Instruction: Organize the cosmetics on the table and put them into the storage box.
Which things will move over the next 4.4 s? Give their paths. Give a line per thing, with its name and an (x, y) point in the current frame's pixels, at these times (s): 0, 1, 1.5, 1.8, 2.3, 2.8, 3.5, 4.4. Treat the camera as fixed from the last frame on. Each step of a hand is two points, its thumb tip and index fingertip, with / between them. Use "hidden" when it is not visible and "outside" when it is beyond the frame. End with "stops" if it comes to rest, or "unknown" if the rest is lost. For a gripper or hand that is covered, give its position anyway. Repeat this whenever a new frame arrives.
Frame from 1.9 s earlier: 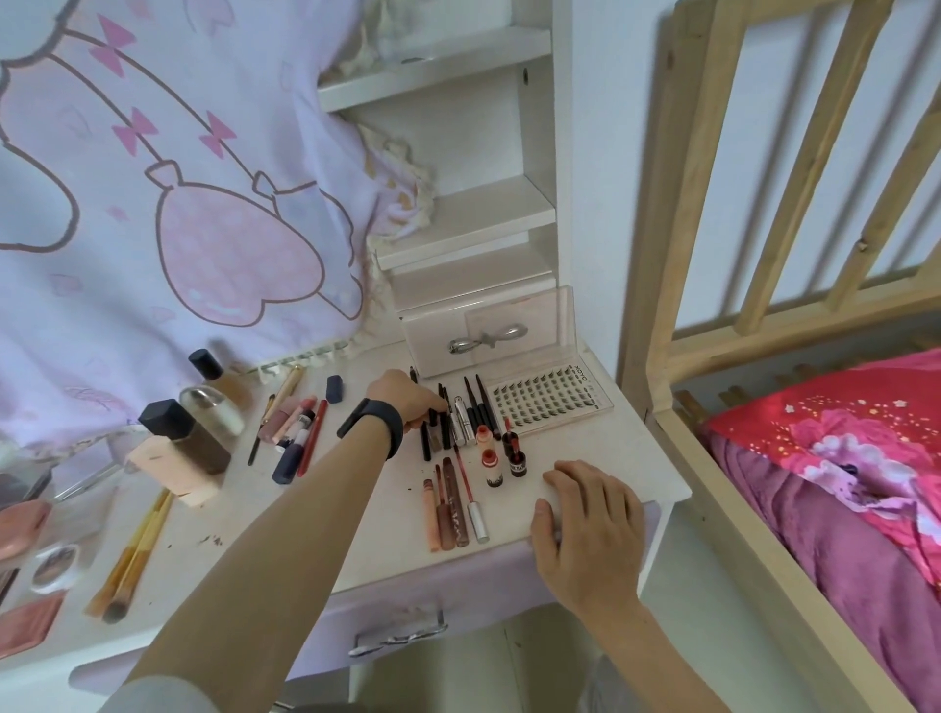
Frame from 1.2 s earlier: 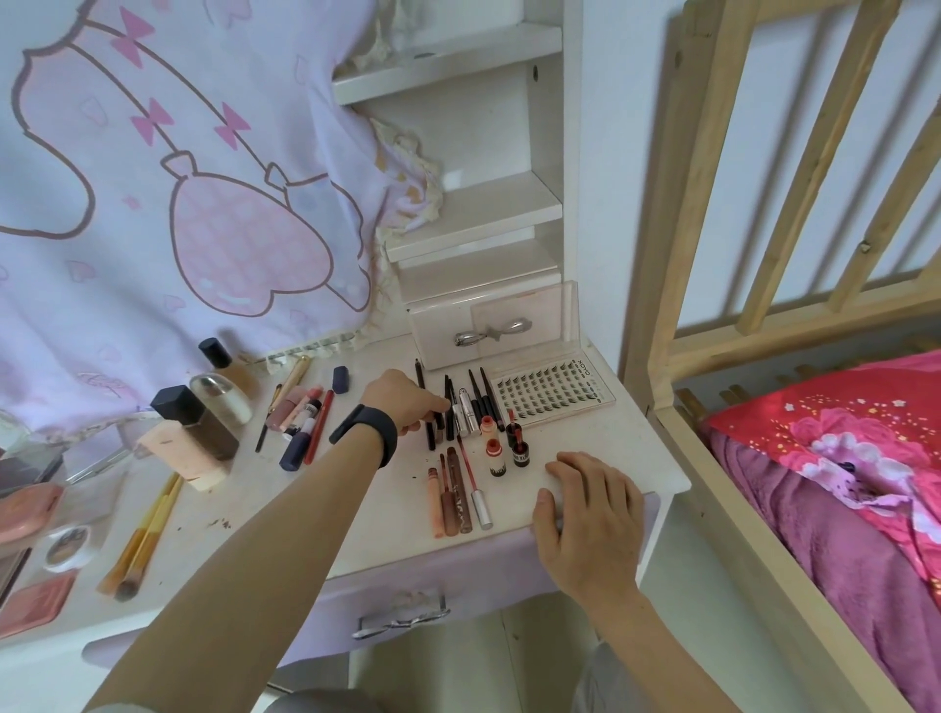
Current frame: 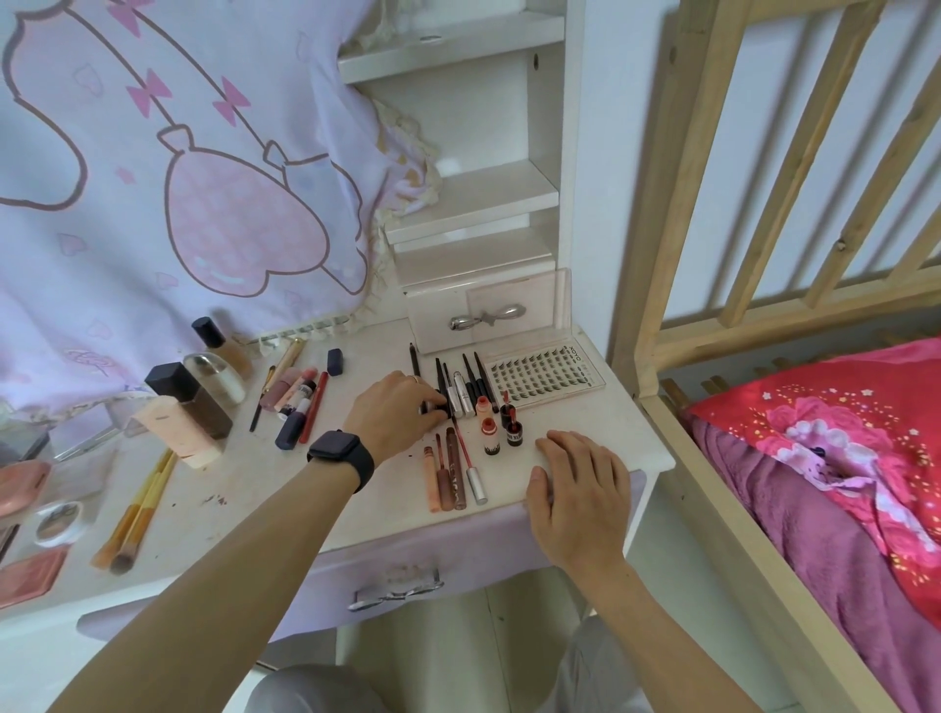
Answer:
dark purple bottle with white tip: (293, 426) (293, 426) (297, 411) (297, 413) (279, 432) (331, 463) (474, 451) (434, 441)
dark navy bottle cap: (335, 362) (335, 362) (335, 362) (335, 354) (334, 417) (399, 476) (556, 467) (500, 459)
left hand: (443, 403)/(445, 392) (276, 442)/(277, 423) (295, 403)/(277, 379) (291, 400)/(280, 378) (263, 431)/(270, 425) (299, 463)/(327, 461) (472, 458)/(474, 442) (433, 441)/(430, 432)
right hand: (542, 468)/(547, 445) (317, 492)/(326, 452) (339, 393)/(342, 377) (333, 373)/(331, 356) (341, 423)/(332, 406) (403, 486)/(387, 457) (557, 470)/(561, 448) (502, 470)/(498, 439)

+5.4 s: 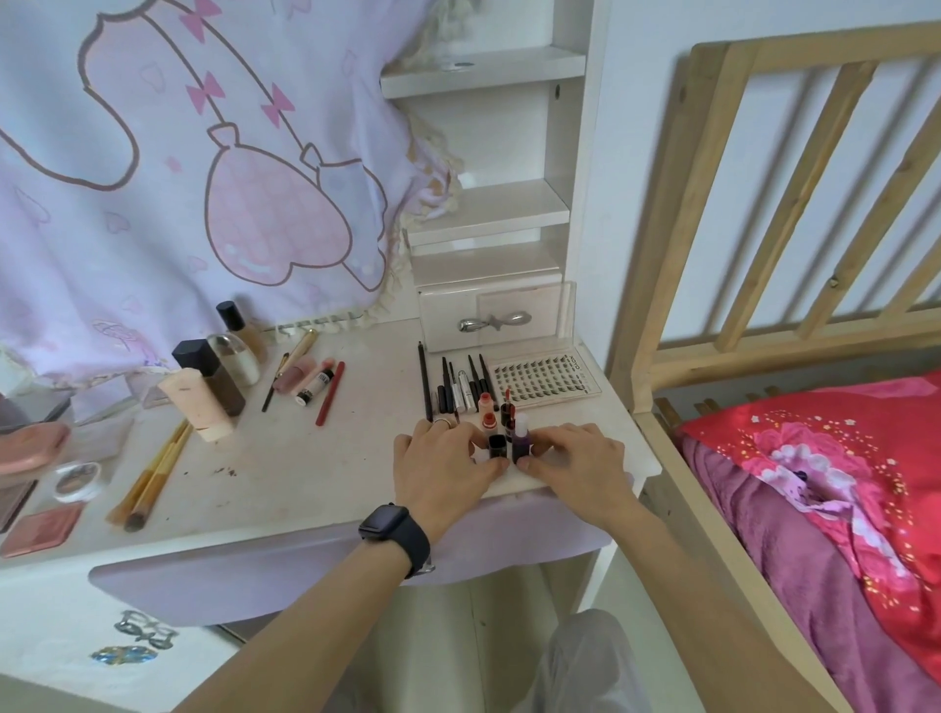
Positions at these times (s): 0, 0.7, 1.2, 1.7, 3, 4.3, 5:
red eyeliner pen: (331, 391) (331, 391) (331, 391) (333, 387) (453, 503) (361, 437) (402, 408)
red eyeliner cap: (321, 418) (321, 418) (321, 418) (326, 408) (484, 503) (485, 441) (572, 396)
left hand: (505, 451)/(485, 440) (464, 435)/(449, 424) (306, 446)/(301, 420) (286, 451)/(283, 421) (426, 505)/(443, 492) (347, 448)/(365, 451) (410, 397)/(400, 396)
right hand: (520, 449)/(520, 436) (547, 457)/(547, 429) (362, 458)/(355, 434) (305, 403)/(344, 401) (485, 490)/(484, 503) (486, 445)/(473, 467) (565, 404)/(566, 396)

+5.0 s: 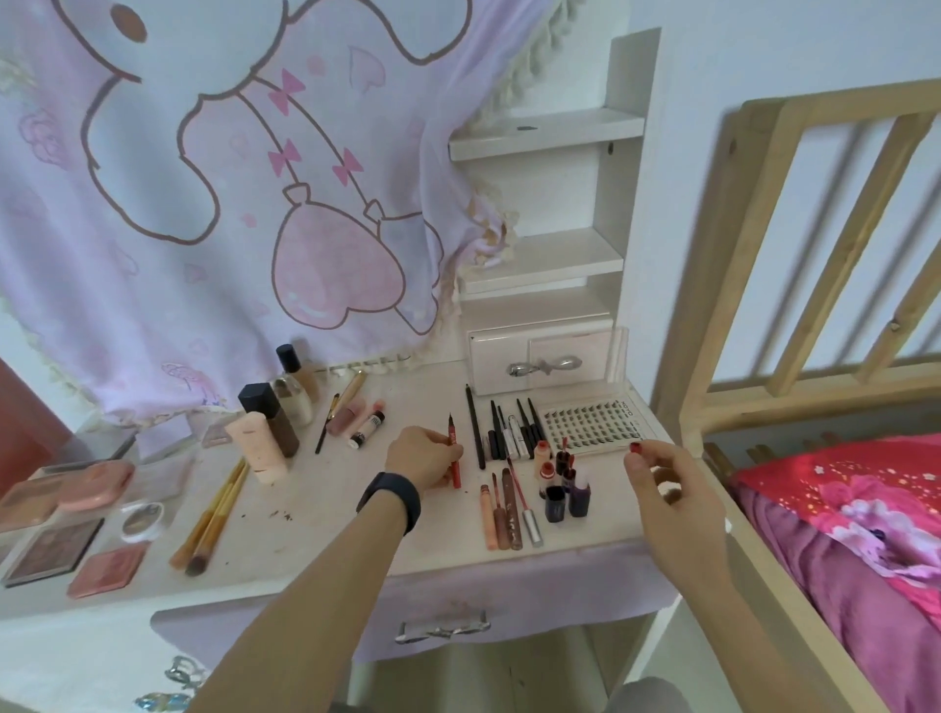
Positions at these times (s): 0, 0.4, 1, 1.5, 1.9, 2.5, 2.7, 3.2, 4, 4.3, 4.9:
red eyeliner pen: (454, 454) (466, 443) (471, 440) stops
red eyeliner cap: (637, 448) (633, 460) (630, 462) (589, 478) (520, 476) (456, 445) (457, 447) (465, 453) stops
black and white lip tint bottle: (363, 432) (363, 432) (363, 432) (363, 432) (363, 432) (363, 432) (363, 432) (363, 432) (363, 432) (371, 430) (413, 488)
lip tint cap with red applicator: (376, 419) (376, 419) (376, 419) (376, 419) (376, 419) (376, 419) (376, 419) (376, 419) (376, 419) (382, 421) (447, 481)
left hand: (463, 443)/(453, 441) (478, 432)/(465, 434) (474, 430)/(468, 432) (531, 469)/(526, 459) (508, 481)/(500, 471) (458, 444)/(455, 447) (463, 451)/(459, 459) (472, 450)/(466, 457) (357, 445)/(347, 426) (357, 435)/(361, 417) (402, 499)/(412, 477)
right hand: (631, 458)/(632, 449) (633, 466)/(631, 458) (631, 466)/(629, 461) (603, 477)/(596, 461) (537, 486)/(533, 455) (617, 498)/(622, 481) (617, 498)/(623, 481) (617, 499)/(621, 480) (374, 510)/(376, 474) (372, 509)/(379, 473) (440, 462)/(436, 488)

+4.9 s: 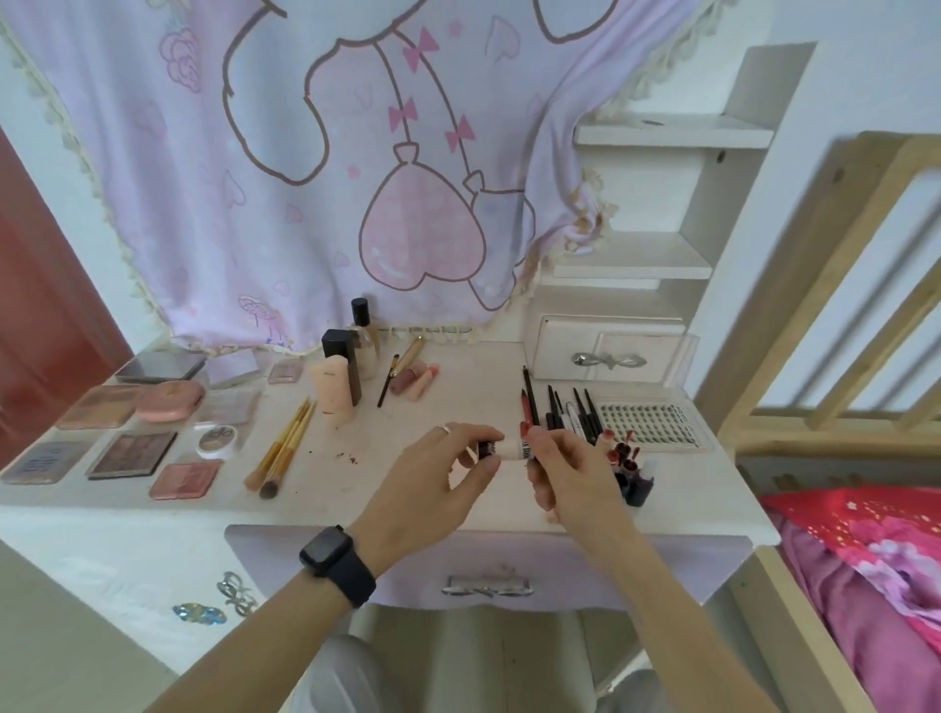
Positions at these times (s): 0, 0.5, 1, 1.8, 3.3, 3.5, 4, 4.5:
black and white lip tint bottle: (497, 450) (584, 487) (589, 501) (586, 488) (656, 378) (675, 395) (656, 441) (653, 446)
lip tint cap with red applicator: (526, 450) (612, 491) (616, 506) (618, 493) (718, 458) (711, 451) (677, 456) (664, 451)
left hand: (492, 457)/(502, 439) (585, 484)/(593, 480) (604, 505)/(595, 484) (597, 494)/(594, 473) (668, 387)/(661, 381) (688, 401)/(674, 398) (664, 452)/(648, 438) (656, 451)/(644, 440)
right hand: (531, 429)/(523, 453) (628, 468)/(613, 495) (627, 476)/(622, 504) (620, 495)/(617, 485) (718, 470)/(718, 454) (712, 458)/(711, 445) (678, 459)/(676, 453) (665, 451)/(665, 449)

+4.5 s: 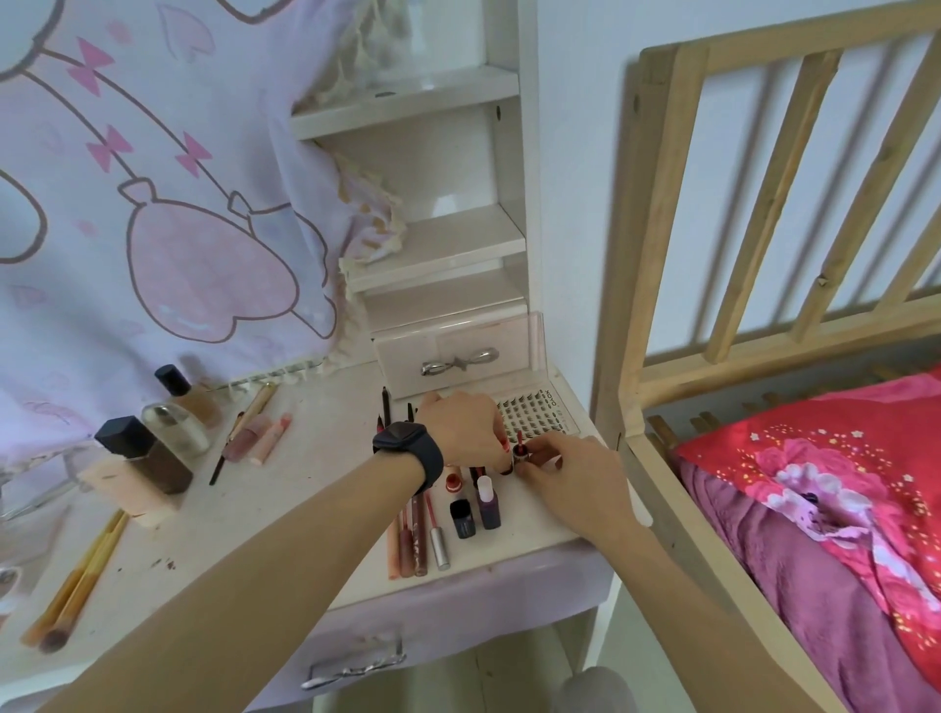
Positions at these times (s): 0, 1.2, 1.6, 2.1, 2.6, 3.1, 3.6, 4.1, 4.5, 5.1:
pink lip gloss tube: (266, 444) (266, 444) (266, 444) (267, 442) (228, 521) (290, 546) (305, 548) (328, 552) (335, 548) (302, 554)
pink lip gloss applicator cap: (284, 422) (284, 422) (284, 422) (284, 428) (279, 493) (345, 525) (359, 529) (381, 535) (386, 531) (413, 528)
left hand: (509, 457)/(499, 444) (251, 512)/(251, 475) (243, 490)/(240, 449) (258, 438)/(262, 429) (219, 525)/(235, 508) (291, 555)/(306, 518) (303, 553)/(328, 520) (326, 553)/(347, 521) (332, 550)/(352, 516) (303, 547)/(324, 552)
right hand: (518, 454)/(523, 449) (296, 506)/(292, 464) (247, 554)/(277, 502) (253, 554)/(281, 502) (287, 471)/(283, 492) (326, 515)/(336, 547) (343, 520)/(349, 561) (364, 545)/(358, 544) (369, 523)/(366, 546) (396, 540)/(390, 540)

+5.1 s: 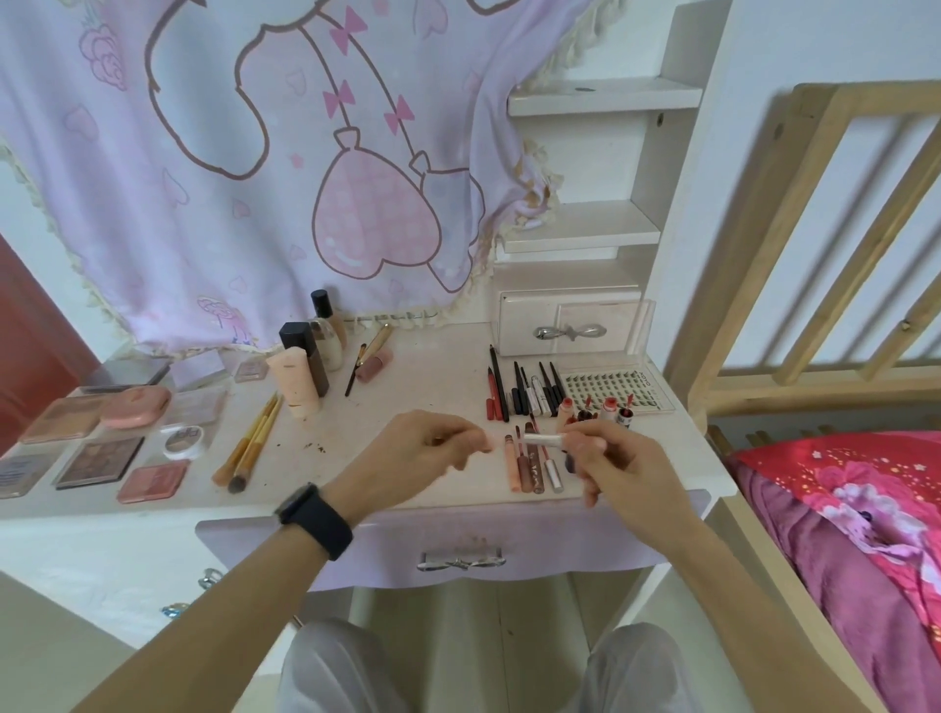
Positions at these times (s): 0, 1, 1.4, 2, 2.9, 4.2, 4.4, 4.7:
pink lip gloss tube: (479, 441) (527, 425) (605, 411) (633, 419) (621, 423) hidden hidden hidden
pink lip gloss applicator cap: (566, 440) (615, 447) (698, 439) (653, 423) (638, 423) stops
left hand: (483, 435)/(495, 443) (536, 423)/(530, 417) (616, 408)/(609, 399) (646, 418)/(626, 405) (625, 410)/(609, 407) (465, 379)/(461, 362) (399, 405)/(397, 388) (377, 394)/(380, 370)
right hand: (567, 439)/(556, 442) (616, 463)/(604, 457) (697, 459)/(692, 449) (647, 429)/(646, 422) (633, 424)/(634, 426) (566, 377)/(549, 355) (468, 398)/(456, 377) (397, 434)/(403, 405)

